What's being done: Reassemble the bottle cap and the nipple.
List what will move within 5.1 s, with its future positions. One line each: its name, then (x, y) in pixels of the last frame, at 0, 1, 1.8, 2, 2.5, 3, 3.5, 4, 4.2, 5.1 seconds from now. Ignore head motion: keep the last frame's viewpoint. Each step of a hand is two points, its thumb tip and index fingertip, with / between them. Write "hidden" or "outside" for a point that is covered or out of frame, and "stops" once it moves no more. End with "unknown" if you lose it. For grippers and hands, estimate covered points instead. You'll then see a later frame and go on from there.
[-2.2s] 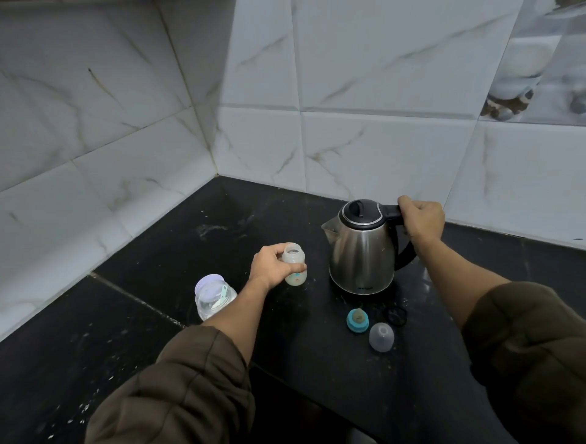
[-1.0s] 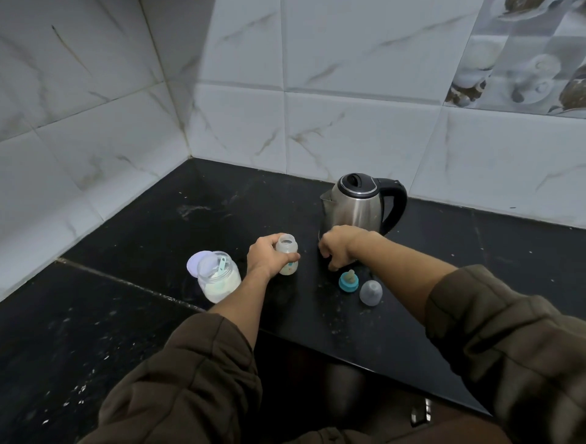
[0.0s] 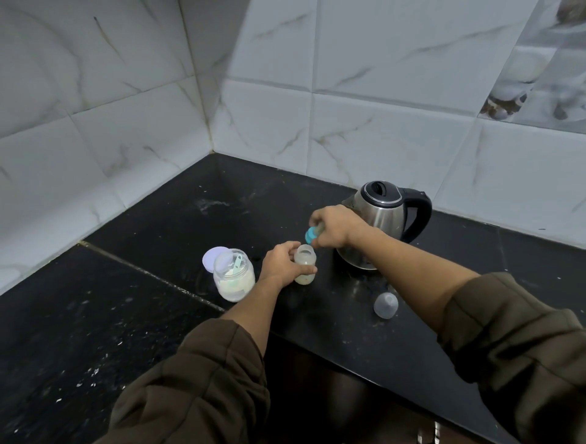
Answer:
teal screw ring with nipple: (313, 234) (302, 248) (301, 243) (301, 247) (304, 252) (300, 246) (304, 251) stops
right hand: (313, 244)/(313, 228) (300, 255)/(307, 243) (303, 252)/(304, 238) (304, 255)/(308, 244) (292, 253)/(315, 240) (301, 255)/(305, 245) (290, 249)/(318, 243) (306, 257)/(304, 244) (293, 248)/(322, 245) (307, 259)/(300, 242)

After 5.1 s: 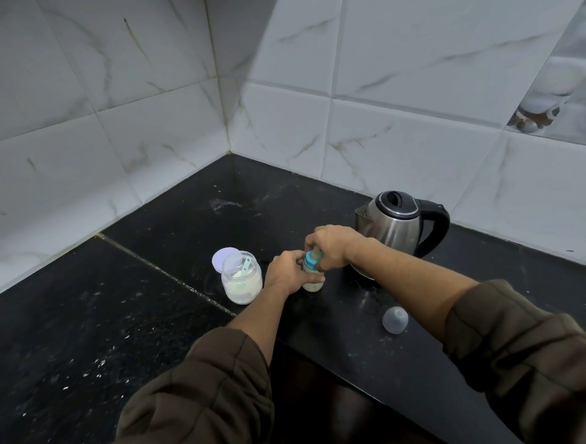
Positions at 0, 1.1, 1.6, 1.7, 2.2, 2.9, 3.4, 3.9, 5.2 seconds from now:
clear dome bottle cap: (395, 320) (395, 320) (395, 320) (395, 320) (395, 320) (395, 320) (382, 316) (321, 239) (315, 254)
left hand: (323, 280)/(313, 263) (322, 279)/(312, 267) (320, 278)/(311, 268) (321, 278)/(311, 268) (320, 277)/(311, 269) (328, 284)/(304, 250) (327, 282)/(310, 257) (322, 279)/(307, 260) (321, 277)/(310, 268)
right hand: (316, 267)/(310, 249) (311, 262)/(315, 250) (306, 259)/(316, 253) (308, 263)/(313, 249) (305, 258)/(317, 249) (375, 304)/(383, 290) (375, 310)/(378, 295) (323, 237)/(317, 229) (313, 263)/(310, 246)

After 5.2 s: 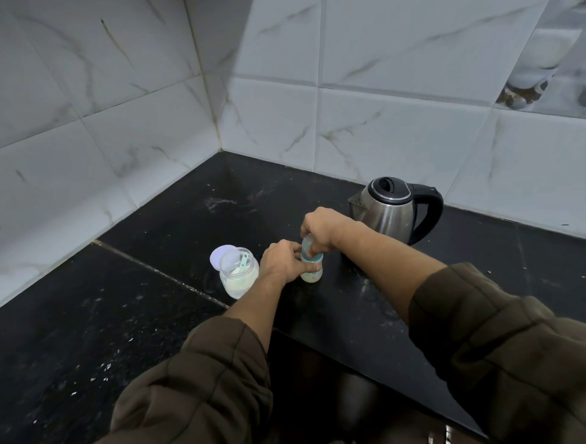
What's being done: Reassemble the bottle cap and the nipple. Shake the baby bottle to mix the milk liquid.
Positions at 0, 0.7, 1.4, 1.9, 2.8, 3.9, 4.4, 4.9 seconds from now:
clear baby bottle: (311, 269) (311, 258) (319, 171) (337, 94) (314, 112) (308, 67) (298, 105) (289, 128)
teal screw ring with nipple: (311, 255) (310, 238) (328, 143) (371, 77) (329, 70) (343, 35) (317, 57) (289, 77)
clear dome bottle cap: (310, 245) (310, 227) (335, 126) (393, 67) (343, 45) (367, 19) (329, 32) (295, 48)
left hand: (318, 268)/(307, 260) (319, 257)/(307, 250) (285, 176)/(291, 191) (274, 180)/(275, 194) (275, 197)/(275, 201) (267, 176)/(266, 169) (272, 178)/(269, 169) (267, 178)/(264, 171)
right hand: (310, 254)/(306, 238) (317, 267)/(316, 206) (313, 151)/(349, 111) (344, 74)/(381, 68) (316, 82)/(341, 53) (321, 31)/(355, 24) (303, 67)/(323, 46) (288, 87)/(295, 54)

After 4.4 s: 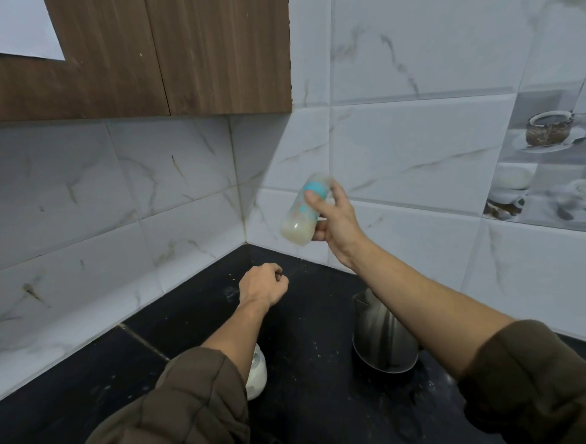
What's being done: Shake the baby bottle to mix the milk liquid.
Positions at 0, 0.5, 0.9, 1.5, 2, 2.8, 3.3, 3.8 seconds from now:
clear baby bottle: (302, 221) (294, 238) (302, 227) (327, 199) (323, 203) (324, 201) (305, 219) (305, 228)
teal screw ring with nipple: (316, 189) (295, 203) (311, 195) (358, 191) (353, 192) (353, 195) (324, 197) (319, 200)
clear dome bottle cap: (320, 179) (296, 190) (315, 184) (367, 190) (362, 191) (362, 195) (330, 191) (323, 192)
right hand: (305, 198)/(322, 181) (293, 211)/(300, 187) (305, 200)/(318, 183) (340, 184)/(357, 187) (328, 187)/(341, 187) (330, 186)/(337, 189) (312, 195)/(319, 193) (308, 203)/(321, 191)

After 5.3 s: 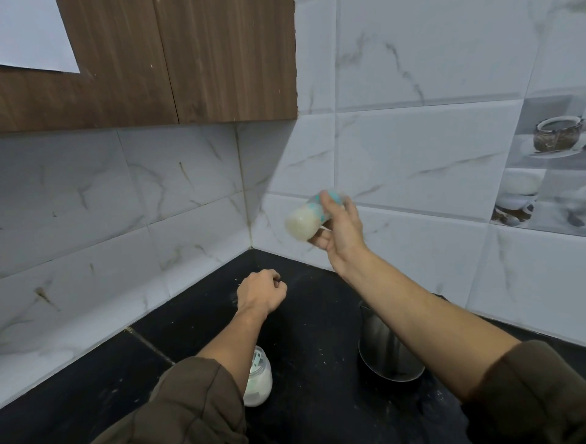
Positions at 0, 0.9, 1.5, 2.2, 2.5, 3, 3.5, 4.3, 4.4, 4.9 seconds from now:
clear baby bottle: (308, 219) (322, 205) (295, 226) (304, 217) (317, 202) (297, 230) (306, 228) (312, 211) (311, 213) (296, 230)
teal screw ring with nipple: (332, 200) (351, 196) (307, 194) (321, 195) (346, 192) (306, 198) (321, 197) (339, 195) (337, 193) (309, 197)
clear dome bottle cap: (340, 196) (362, 194) (311, 183) (327, 189) (353, 189) (309, 187) (325, 189) (349, 192) (347, 190) (314, 185)
left hand: (279, 281)/(279, 274) (278, 276)/(278, 269) (280, 267)/(279, 261) (278, 268)/(276, 262) (278, 271)/(277, 264) (277, 270)/(276, 263) (277, 272)/(277, 265) (273, 273)/(272, 266) (272, 273)/(271, 266) (278, 271)/(277, 263)
right hand: (319, 195)/(333, 196) (333, 188)/(348, 190) (302, 193)/(319, 182) (314, 188)/(326, 188) (323, 182)/(337, 185) (301, 198)/(314, 189) (315, 194)/(333, 191) (325, 188)/(344, 188) (323, 189)/(342, 186) (301, 200)/(318, 183)

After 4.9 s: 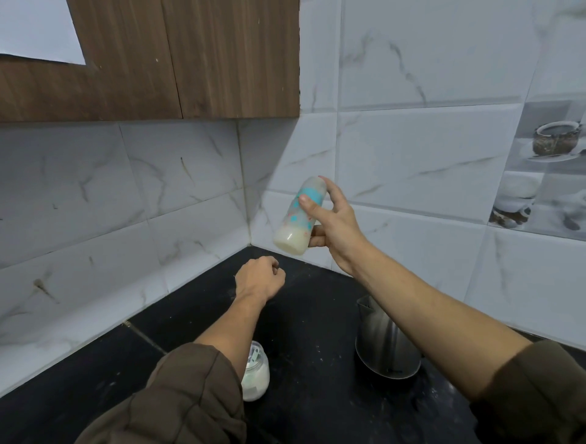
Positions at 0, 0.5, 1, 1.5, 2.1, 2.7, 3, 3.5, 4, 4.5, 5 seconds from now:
clear baby bottle: (298, 227) (301, 223) (319, 209) (293, 220) (318, 203) (298, 225) (311, 213) (306, 227) (308, 215) (315, 207) (306, 214)
teal screw ring with nipple: (311, 195) (320, 196) (337, 208) (307, 199) (337, 201) (308, 191) (329, 194) (319, 196) (329, 193) (340, 199) (323, 196)
clear dome bottle cap: (316, 183) (328, 188) (354, 206) (317, 189) (315, 184) (312, 180) (339, 188) (323, 186) (337, 186) (350, 196) (334, 191)
right hand: (303, 197)/(320, 181) (307, 195)/(325, 188) (326, 191)/(336, 200) (302, 190)/(312, 189) (332, 182)/(336, 193) (303, 193)/(309, 183) (319, 188)/(327, 187) (311, 197)/(320, 189) (325, 185)/(331, 189) (329, 187)/(333, 194) (314, 189)/(321, 189)

